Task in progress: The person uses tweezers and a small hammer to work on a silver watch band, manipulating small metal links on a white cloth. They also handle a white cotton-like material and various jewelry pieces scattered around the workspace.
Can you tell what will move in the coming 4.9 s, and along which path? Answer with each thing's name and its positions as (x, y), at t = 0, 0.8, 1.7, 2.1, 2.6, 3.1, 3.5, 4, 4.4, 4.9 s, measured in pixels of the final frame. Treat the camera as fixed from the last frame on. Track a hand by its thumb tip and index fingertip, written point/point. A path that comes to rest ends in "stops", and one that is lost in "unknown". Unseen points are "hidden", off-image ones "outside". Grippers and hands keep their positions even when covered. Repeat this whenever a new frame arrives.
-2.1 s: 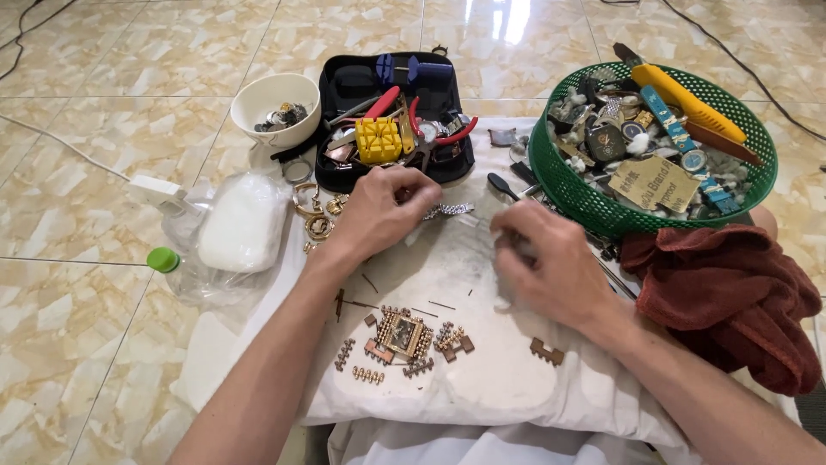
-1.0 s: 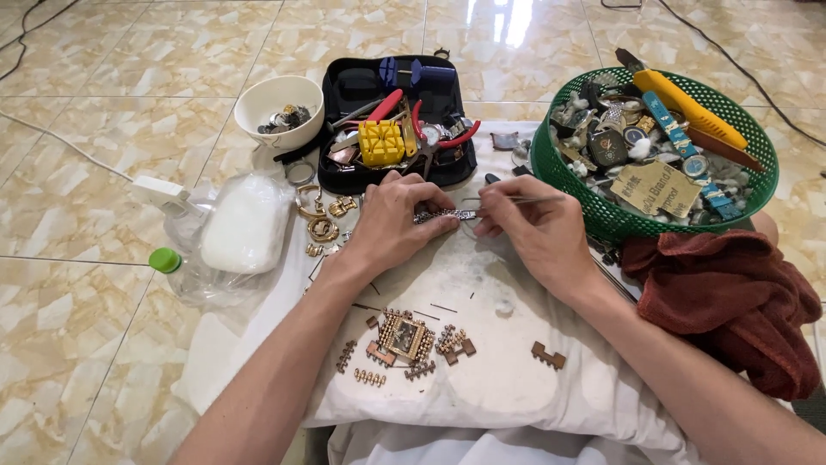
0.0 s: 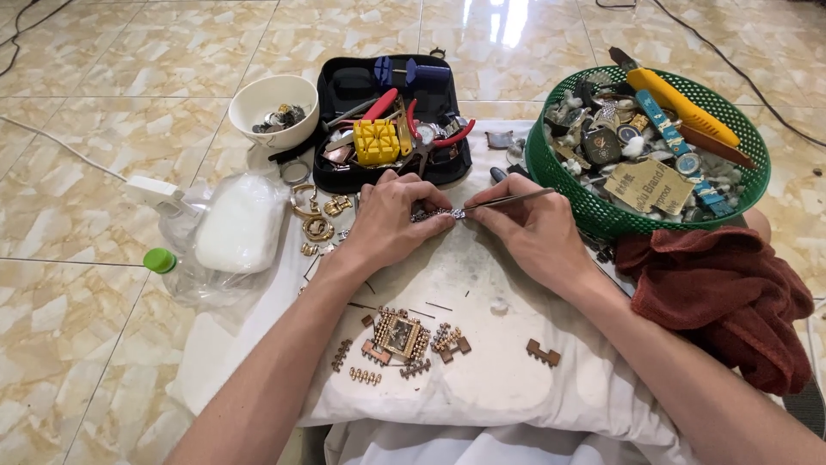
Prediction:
metal tweezers: (510, 199) (514, 196) (507, 217) (515, 198) (518, 194) (503, 213) (515, 201) stops

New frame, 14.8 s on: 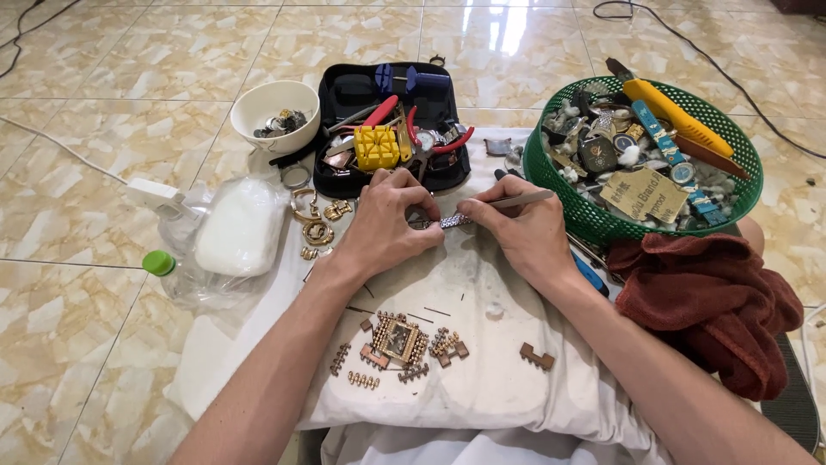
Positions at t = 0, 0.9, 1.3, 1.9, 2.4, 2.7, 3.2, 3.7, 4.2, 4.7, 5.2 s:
metal tweezers: (508, 203) (505, 205) (501, 208) (512, 203) (513, 202) (508, 204) (515, 201) (527, 197) (540, 194) (472, 242) (496, 235)
blue and black toothbrush: (583, 269) (583, 269) (583, 269) (583, 269) (583, 269) (583, 269) (583, 269) (583, 269) (583, 269) (583, 269) (527, 221)
right hand: (462, 212)/(474, 208) (459, 214)/(470, 210) (457, 216)/(467, 210) (459, 208)/(472, 205) (465, 209)/(474, 207) (459, 215)/(470, 210) (468, 208)/(477, 208) (477, 193)/(488, 198) (510, 174)/(504, 215) (475, 231)/(487, 221) (528, 222)/(541, 220)

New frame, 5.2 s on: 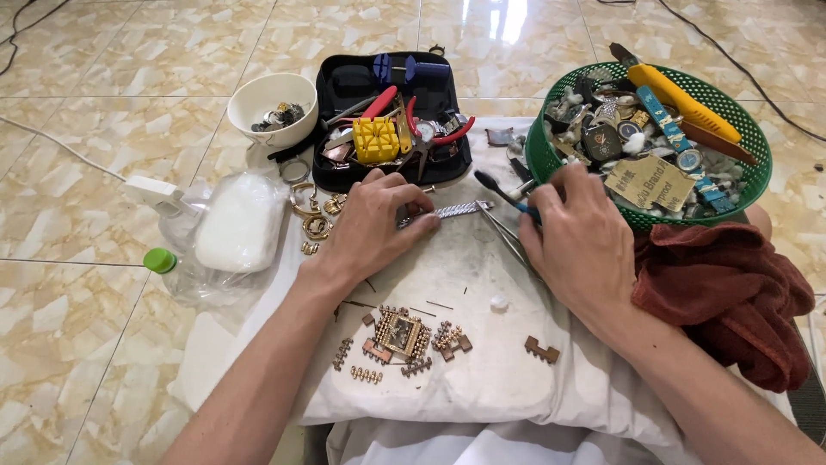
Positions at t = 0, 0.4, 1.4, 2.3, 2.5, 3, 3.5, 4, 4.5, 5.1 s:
silver metal watch band: (443, 213) (447, 209) (430, 213) (432, 217) (431, 215) (407, 221) (316, 207) stops
metal tweezers: (506, 238) (506, 238) (506, 238) (506, 238) (506, 238) (480, 217) (426, 197) (288, 173) (280, 182) (294, 178)
blue and black toothbrush: (527, 209) (479, 245) (497, 229) (522, 200) (525, 204) (531, 217) stops
white cotton wool in a clear plastic bag: (241, 223) (241, 223) (241, 223) (241, 223) (241, 223) (241, 223) (241, 223) (261, 226) (255, 211) (269, 209)
left hand: (435, 219)/(431, 212) (443, 227)/(421, 201) (439, 233)/(419, 200) (435, 228)/(418, 218) (436, 223)/(424, 207) (416, 178)/(420, 185) (365, 163)/(369, 149) (239, 171)/(235, 176) (215, 153)/(226, 173) (223, 157)/(233, 177)
right hand: (528, 211)/(541, 208) (479, 249)/(473, 240) (490, 238)/(496, 240) (519, 208)/(518, 194) (526, 210)/(522, 197) (472, 225)/(467, 214) (429, 218)/(424, 186) (270, 192)/(297, 188) (292, 186)/(298, 201) (304, 183)/(312, 206)

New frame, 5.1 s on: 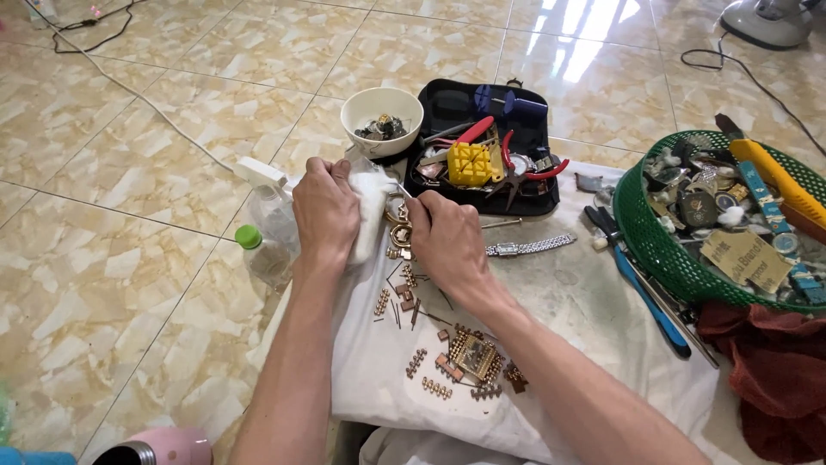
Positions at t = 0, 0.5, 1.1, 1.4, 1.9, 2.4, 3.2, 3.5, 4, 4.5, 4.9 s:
metal tweezers: (405, 194) (431, 182) (404, 193) (447, 177) (404, 191) (403, 183) (406, 179) (408, 178) (411, 178) stops
white cotton wool in a clear plastic bag: (365, 216) (369, 212) (372, 215) (373, 216) (376, 216) (377, 211) (381, 211) stops
left hand: (341, 161)/(341, 180) (337, 164)/(336, 180) (341, 163)/(338, 179) (344, 165)/(340, 177) (345, 166)/(341, 181) (347, 165)/(343, 180) (349, 170)/(345, 183) stops
right hand: (413, 201)/(411, 222) (436, 192)/(427, 209) (412, 203)/(413, 225) (452, 187)/(449, 202) (411, 195)/(413, 211) (407, 190)/(412, 211) (410, 188)/(413, 205) (415, 186)/(412, 205) (417, 185)/(416, 208) stops

